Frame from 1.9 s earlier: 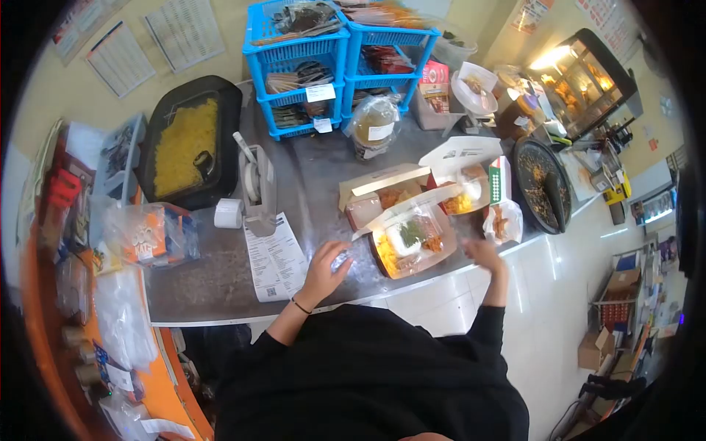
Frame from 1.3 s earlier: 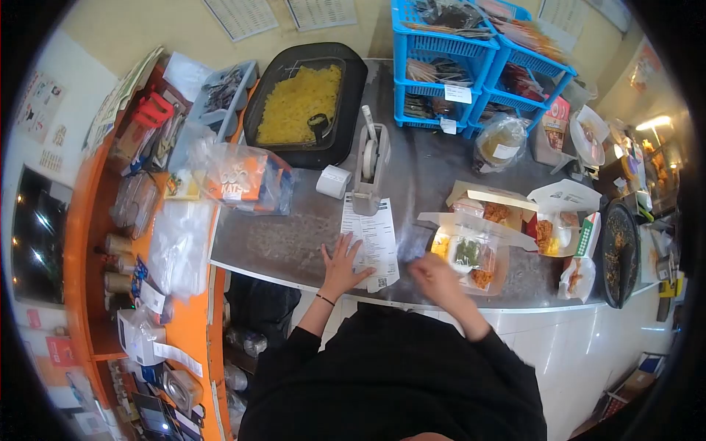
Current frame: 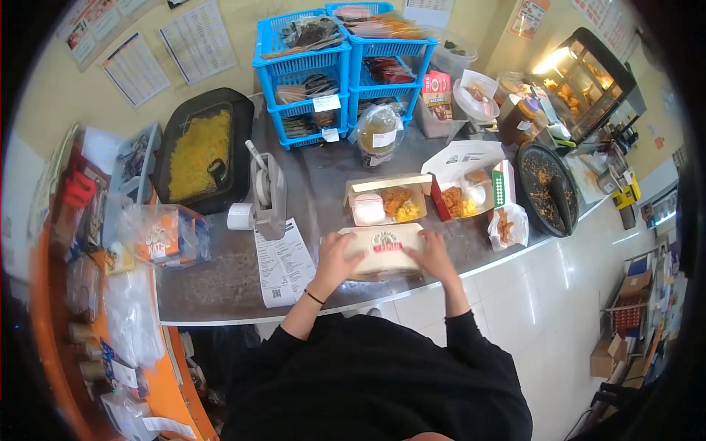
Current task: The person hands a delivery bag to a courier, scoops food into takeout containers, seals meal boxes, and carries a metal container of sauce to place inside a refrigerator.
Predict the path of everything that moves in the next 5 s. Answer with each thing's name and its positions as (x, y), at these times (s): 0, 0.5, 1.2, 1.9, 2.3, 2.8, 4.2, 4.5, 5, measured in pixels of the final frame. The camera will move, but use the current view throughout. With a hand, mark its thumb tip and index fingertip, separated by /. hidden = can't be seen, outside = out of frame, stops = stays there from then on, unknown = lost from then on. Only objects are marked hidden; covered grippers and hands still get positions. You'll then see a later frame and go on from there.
strip of printed white labels: (168, 427) (168, 427) (168, 427) (168, 427) (168, 427) (168, 427) (200, 310) (307, 296) (388, 295)
left hand: (362, 252)/(349, 231) (356, 239)/(334, 227) (369, 257)/(342, 233) (379, 282)/(377, 256) (366, 274)/(358, 247) (146, 354)/(137, 364) (156, 333)/(141, 307) (292, 321)/(275, 288) (387, 310)/(387, 289)
right hand: (411, 244)/(420, 237) (424, 234)/(425, 232) (402, 260)/(420, 233) (409, 280)/(400, 262) (405, 272)/(395, 255) (272, 333)/(261, 322) (178, 325)/(180, 301) (306, 313)/(311, 288) (407, 306)/(407, 291)

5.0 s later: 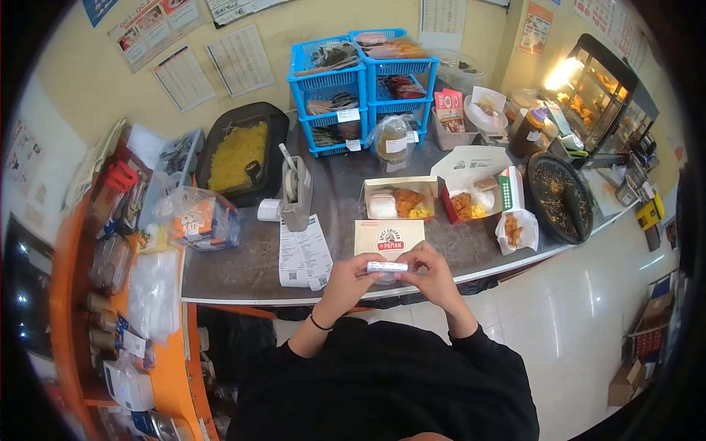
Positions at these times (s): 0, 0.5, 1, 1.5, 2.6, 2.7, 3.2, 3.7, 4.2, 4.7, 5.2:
cardboard meal box with rice, chicken and egg: (399, 201) (399, 201) (399, 201) (399, 201) (398, 196) (394, 190) (390, 231) stops
strip of printed white labels: (386, 268) (373, 301) (314, 233) (339, 189) stops
left hand: (382, 277)/(383, 257) (366, 293)/(356, 293) (309, 232)/(301, 215) (354, 212)/(352, 207) (368, 202)/(365, 205) (364, 196)/(362, 200) (331, 223)/(339, 226) (351, 210)/(355, 224) (350, 222)/(354, 219) (378, 251)/(377, 224) (376, 255)/(377, 234)
right hand: (399, 273)/(399, 259) (386, 282)/(386, 278) (392, 256)/(403, 241) (430, 224)/(434, 222) (430, 199)/(432, 194) (430, 196)/(432, 189) (454, 229)/(445, 231) (428, 211)/(426, 210) (432, 220)/(431, 214) (411, 251)/(403, 226) (416, 251)/(408, 237)

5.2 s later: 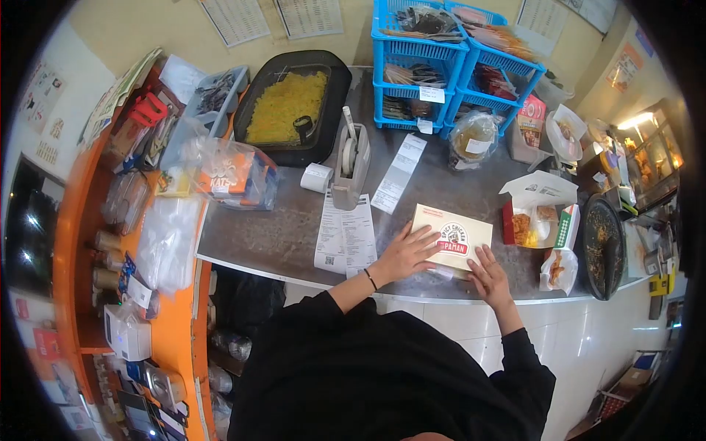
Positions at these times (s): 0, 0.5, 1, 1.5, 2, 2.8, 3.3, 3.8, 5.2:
cardboard meal box with rice, chicken and egg: (452, 238) (452, 242) (448, 243) (448, 243) (448, 243) (448, 243) (448, 243) (449, 241) (430, 168)
red-sided cardboard meal box with chicken, egg and rice: (534, 215) (534, 215) (534, 215) (534, 215) (534, 215) (534, 215) (534, 215) (534, 215) (448, 252)
strip of printed white labels: (399, 173) (399, 173) (402, 173) (390, 192) (409, 158) (421, 139) stops
small white sticker label: hidden hidden hidden (402, 174) (447, 227) (449, 264) (442, 259) hidden (431, 185)
left hand: (433, 270)/(441, 248) (431, 264)/(437, 240) (400, 191)/(386, 164) (388, 175)/(383, 177) (403, 158)/(403, 145) (429, 264)/(441, 239) (429, 266)/(440, 232) (448, 268)/(470, 248) (441, 265)/(418, 223)
right hand: (472, 275)/(470, 260) (471, 277)/(472, 264) (408, 181)/(410, 166) (402, 179)/(403, 172) (459, 227)/(458, 221) (460, 262)/(469, 251) (442, 267)/(442, 262) (506, 252)/(511, 256) (466, 260)/(493, 241)

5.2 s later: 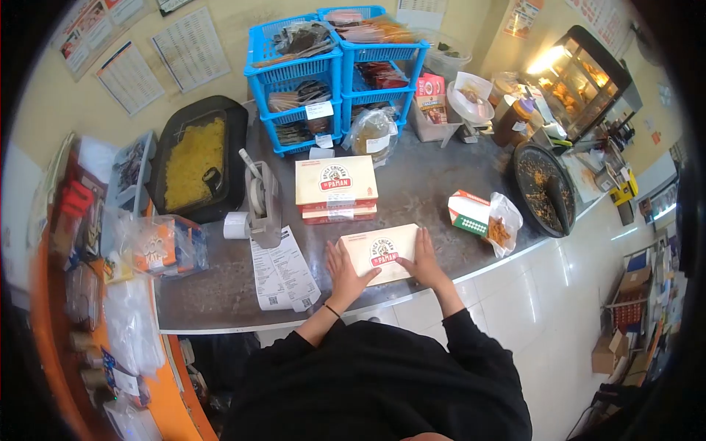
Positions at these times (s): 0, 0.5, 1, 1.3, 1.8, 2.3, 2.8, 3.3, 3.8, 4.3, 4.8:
strip of printed white labels: (322, 153) (322, 153) (322, 153) (322, 153) (322, 153) (318, 152) (280, 143) (303, 239) (298, 232) (301, 234) (302, 238)
small white sticker label: hidden hidden hidden hidden hidden hidden hidden (301, 222) (320, 267) (390, 278) (390, 276)
left hand: (377, 270)/(340, 240) (355, 249)/(340, 241) (365, 262)/(336, 243) (379, 292)/(379, 260) (374, 287)/(377, 264) (308, 148)/(303, 151) (270, 142)/(261, 134) (293, 237)/(292, 220) (289, 233)/(287, 225) (311, 248)/(294, 227) (368, 283)/(373, 263)
right hand: (401, 257)/(422, 229) (423, 240)/(423, 235) (410, 258)/(419, 243) (406, 285)/(397, 261) (407, 283)/(397, 268) (404, 263)/(411, 243) (349, 222)/(350, 206) (306, 235)/(303, 217) (341, 270)/(334, 264) (397, 274)/(399, 262) (402, 276)/(402, 265)

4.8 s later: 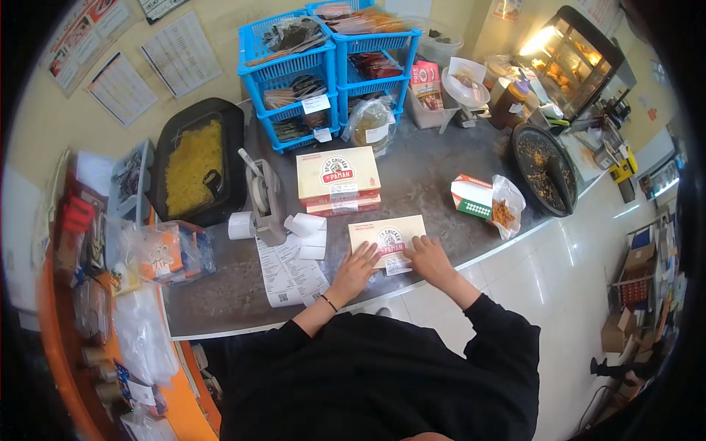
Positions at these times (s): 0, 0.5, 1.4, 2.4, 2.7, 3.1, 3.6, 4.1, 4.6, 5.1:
red-sided cardboard meal box with chicken, egg and rice: (387, 241) (387, 241) (350, 171) stops
green and orange paper-lined carton of fried chicken: (490, 204) (490, 204) (490, 204) (420, 238) (421, 239) (425, 238) (479, 270) (523, 336) (511, 304) (493, 298)
small white sticker label: (398, 265) (392, 261) (342, 186) stops
left hand: (378, 272)/(380, 253) (377, 273)/(373, 244) (331, 269)/(327, 254) (408, 261)/(394, 248) (406, 260)/(399, 251) (416, 267)/(413, 253) (457, 295)/(467, 278) (491, 345)/(510, 327) (489, 313)/(499, 303) (476, 307)/(488, 302)
right hand: (411, 263)/(410, 253) (395, 269)/(378, 236) (417, 190)/(420, 166) (459, 247)/(457, 245) (454, 259)/(457, 251) (449, 263)/(453, 258) (491, 313)/(496, 302) (514, 397)/(528, 390) (509, 359)/(515, 349) (505, 347)/(509, 337)

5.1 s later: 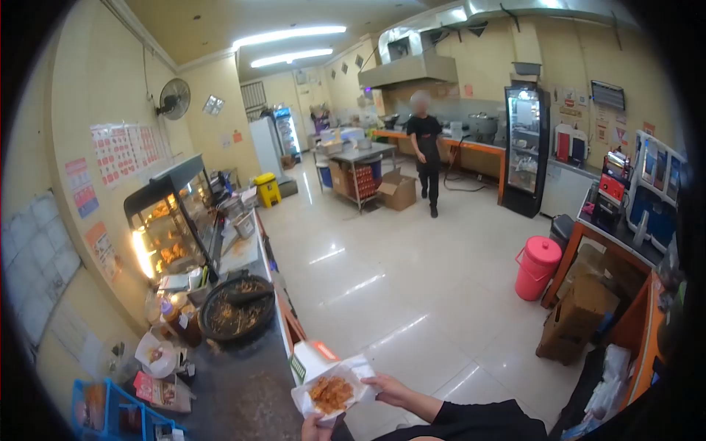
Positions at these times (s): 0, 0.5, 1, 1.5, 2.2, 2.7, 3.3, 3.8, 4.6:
green and orange paper-lined carton of fried chicken: (328, 385) (326, 383) (329, 385) (325, 384) (317, 385) (306, 387) (267, 419) outside outside
left hand: (322, 412)/(323, 397) (324, 415)/(323, 400) (325, 416)/(325, 401) (323, 417)/(323, 402) (319, 418)/(315, 403) (312, 419)/(310, 404) outside/(286, 430) outside outside
right hand: (363, 377)/(357, 371) (366, 383)/(360, 378) (367, 383)/(362, 379) (363, 386)/(359, 379) (378, 367)/(368, 374) (457, 314)/(430, 298) outside outside outside

